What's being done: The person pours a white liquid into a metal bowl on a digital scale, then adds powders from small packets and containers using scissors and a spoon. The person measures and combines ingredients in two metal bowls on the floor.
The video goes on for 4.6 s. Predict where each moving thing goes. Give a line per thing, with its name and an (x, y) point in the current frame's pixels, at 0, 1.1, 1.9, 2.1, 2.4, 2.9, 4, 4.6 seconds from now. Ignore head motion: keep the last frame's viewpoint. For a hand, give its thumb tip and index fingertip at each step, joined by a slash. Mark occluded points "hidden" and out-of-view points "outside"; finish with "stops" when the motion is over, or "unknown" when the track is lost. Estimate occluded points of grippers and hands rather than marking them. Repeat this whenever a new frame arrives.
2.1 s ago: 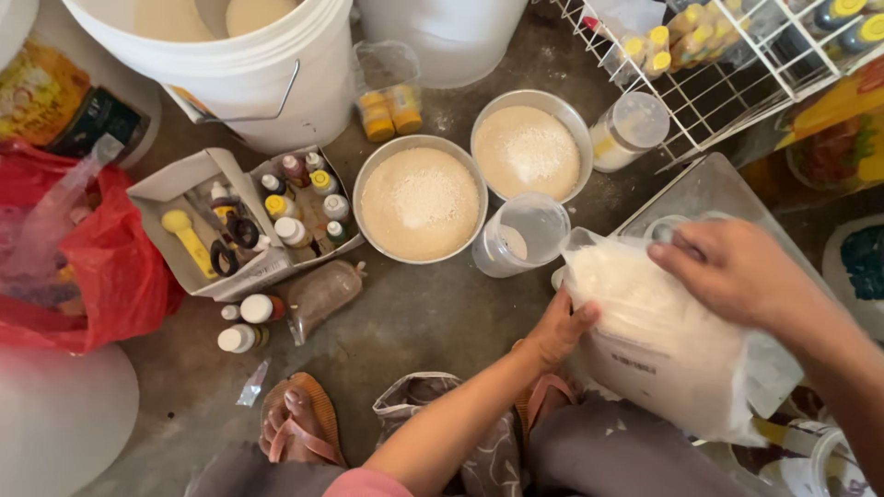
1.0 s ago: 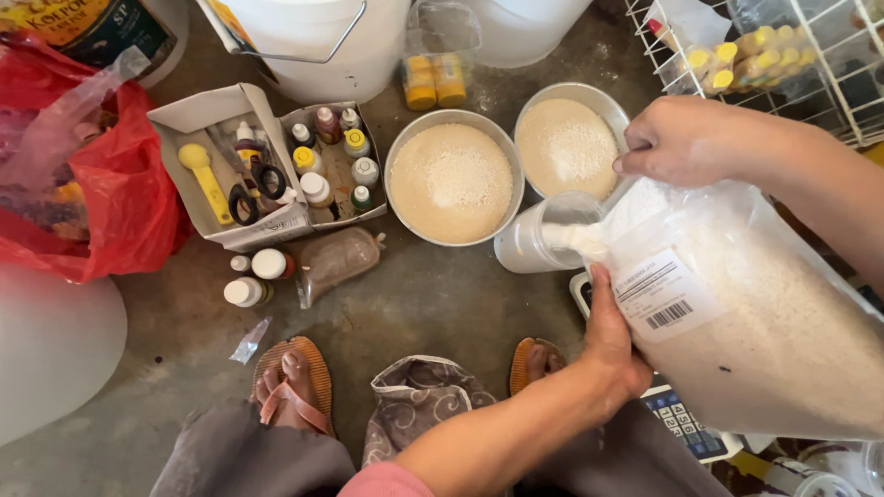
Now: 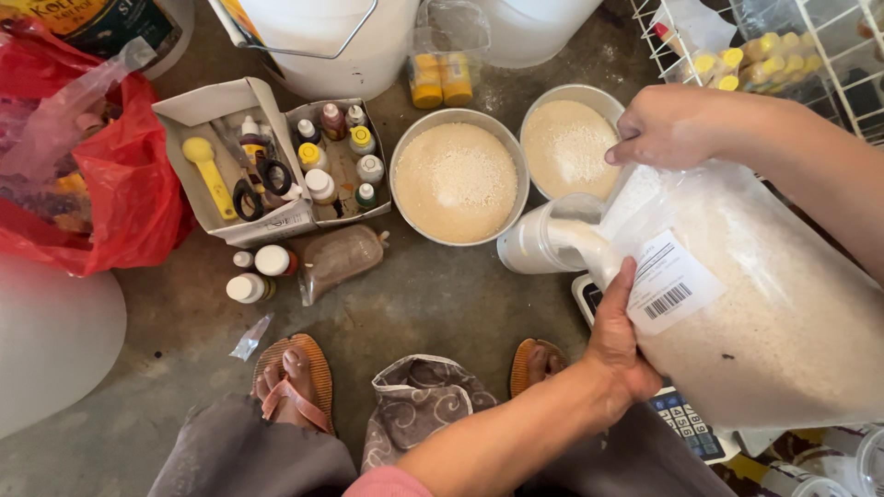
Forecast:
clear plastic bag of white powder: (732, 297) (739, 308) (663, 333) (584, 317) (577, 311) (568, 308) (570, 301) (556, 306)
left hand: (625, 259)/(687, 268) (597, 259)/(684, 266) (632, 315)/(617, 306) (564, 315)/(549, 290) (547, 300)/(549, 268) (531, 280)/(522, 270) (540, 283)/(559, 267) (545, 290)/(550, 283)
right hand: (613, 159)/(639, 157) (640, 149)/(672, 154) (789, 318)/(748, 339) (667, 303)/(655, 329) (622, 317)/(631, 318) (617, 310)/(629, 303) (600, 310)/(597, 283) (558, 298)/(568, 263)

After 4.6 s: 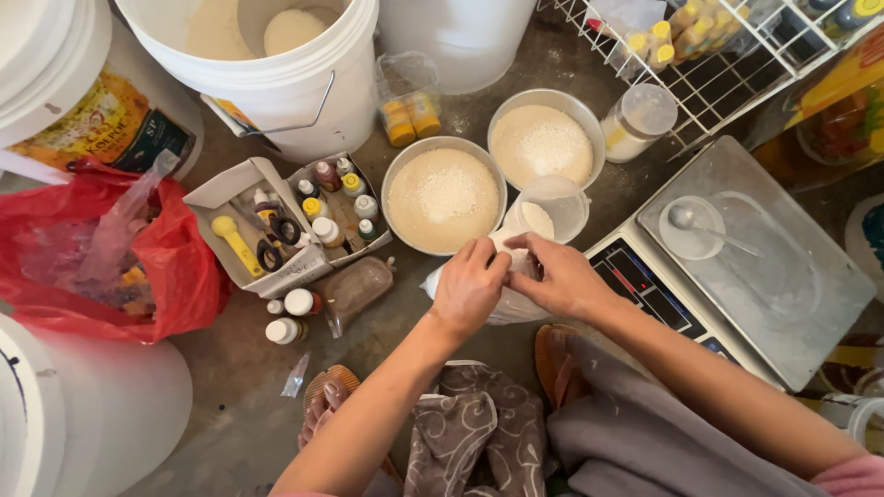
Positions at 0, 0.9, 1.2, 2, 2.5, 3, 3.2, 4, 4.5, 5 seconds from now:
clear plastic bag of white powder: (511, 287) (513, 295) (519, 285) (517, 292) (513, 280) (523, 269) (515, 281) (514, 280) (498, 280) (503, 277)
left hand: (498, 275)/(499, 268) (502, 276)/(506, 258) (497, 265)/(497, 254) (507, 283)/(505, 260) (497, 292)/(505, 272) (491, 299)/(502, 273) (494, 278)/(497, 269) (495, 265)/(495, 249) (492, 267)/(475, 253) (462, 278)/(460, 276)
right hand: (511, 279)/(516, 246) (530, 276)/(529, 269) (545, 272)/(560, 263) (524, 276)/(521, 252) (538, 296)/(518, 277) (544, 252)/(553, 230) (548, 276)/(561, 255) (560, 273)/(568, 227) (541, 285)/(545, 266) (558, 298)/(558, 290)

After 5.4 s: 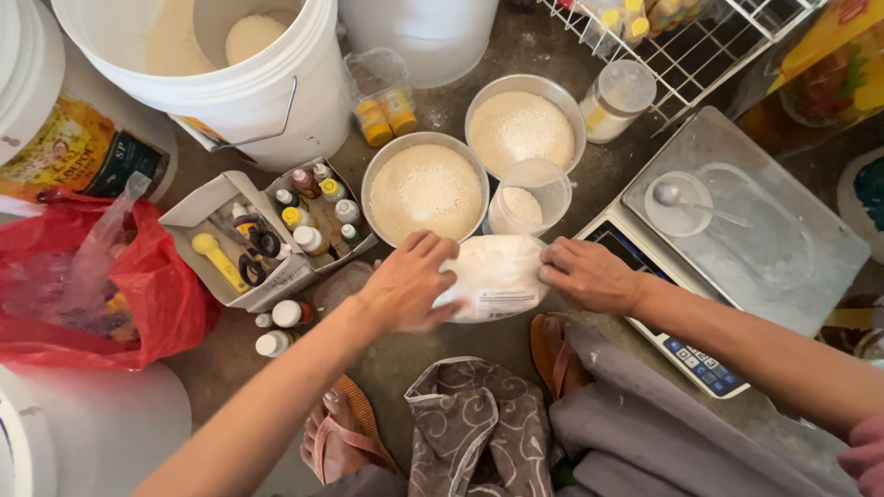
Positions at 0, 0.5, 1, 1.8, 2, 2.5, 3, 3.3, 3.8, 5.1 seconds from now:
clear plastic bag of white powder: (493, 279) (495, 283) (495, 285) (487, 297) (478, 303) (493, 282) (494, 276) (482, 276) (484, 268) outside
left hand: (455, 298)/(445, 283) (469, 272)/(469, 262) (465, 283)/(466, 280) (484, 284)/(490, 254) (489, 294)/(515, 248) (484, 330)/(517, 241) (478, 322)/(507, 237) (467, 316)/(502, 238) (480, 298)/(502, 221) outside
right hand: (556, 288)/(548, 276) (530, 290)/(526, 246) (534, 280)/(528, 265) (523, 293)/(515, 284) (525, 301)/(517, 290) (543, 287)/(532, 270) (564, 167)/(566, 147) outside (495, 318)/(480, 283) outside

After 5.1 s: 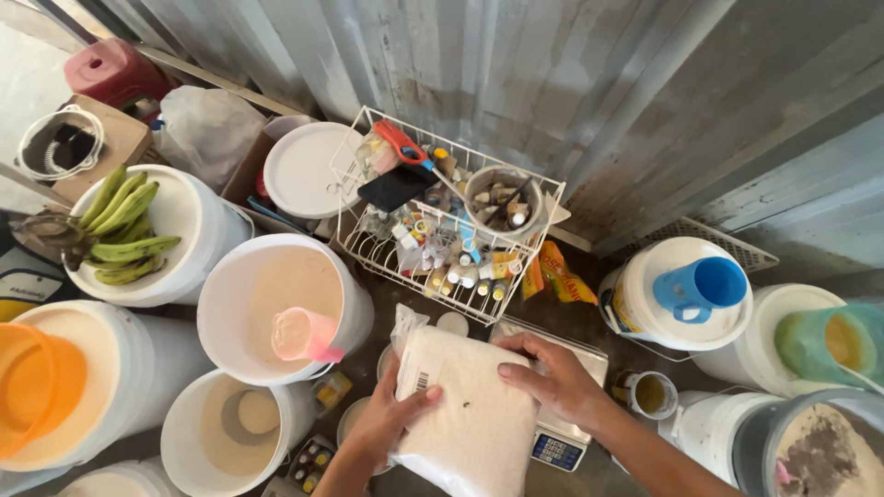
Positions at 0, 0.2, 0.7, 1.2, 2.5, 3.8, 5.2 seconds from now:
clear plastic bag of white powder: (463, 411) (467, 405) (454, 401) (428, 407) (489, 437) (499, 387) (383, 279)
left hand: (437, 392)/(416, 347) (440, 391)/(416, 351) (418, 386)/(410, 350) (407, 398)/(383, 358) (487, 447)/(456, 383) (488, 410)/(504, 370) (378, 287)/(369, 264)
right hand: (503, 371)/(497, 352) (504, 369)/(500, 350) (513, 357)/(502, 333) (457, 396)/(487, 335) (521, 426)/(506, 415) (516, 390)/(490, 386) (493, 365)/(496, 356)

